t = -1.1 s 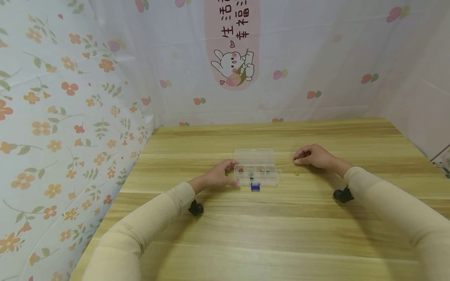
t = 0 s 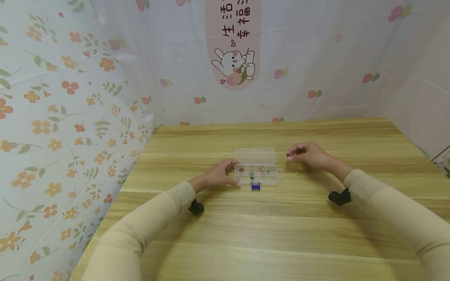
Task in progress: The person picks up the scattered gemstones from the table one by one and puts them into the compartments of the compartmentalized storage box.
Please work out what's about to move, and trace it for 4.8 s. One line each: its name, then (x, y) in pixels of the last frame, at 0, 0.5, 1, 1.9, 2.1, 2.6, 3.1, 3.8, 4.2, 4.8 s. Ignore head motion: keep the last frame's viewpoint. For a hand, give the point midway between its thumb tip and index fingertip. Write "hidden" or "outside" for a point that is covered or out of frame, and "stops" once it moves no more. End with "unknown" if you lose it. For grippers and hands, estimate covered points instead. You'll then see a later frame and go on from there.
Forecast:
dark red gemstone: (288, 155) (279, 159) (269, 165) (262, 172) (262, 173) (261, 174) stops
right hand: (291, 157) (281, 161) (271, 167) (264, 175) (264, 176) (263, 177) (264, 177) (272, 171) (281, 169) (295, 168)

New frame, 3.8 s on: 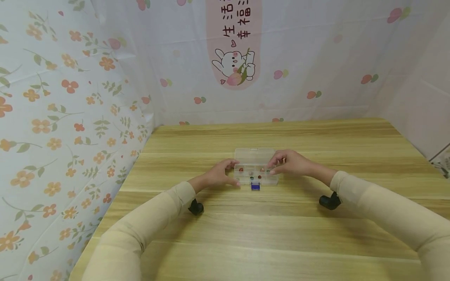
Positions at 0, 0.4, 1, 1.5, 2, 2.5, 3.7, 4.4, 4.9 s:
yellow gemstone: (297, 173) (297, 173) (297, 173) (297, 173) (297, 173) (296, 173) (295, 169) (287, 166) (280, 168)
right hand: (272, 171) (280, 169) (295, 168) (299, 172) (299, 174) (299, 175) (298, 170) (290, 166) (282, 169)

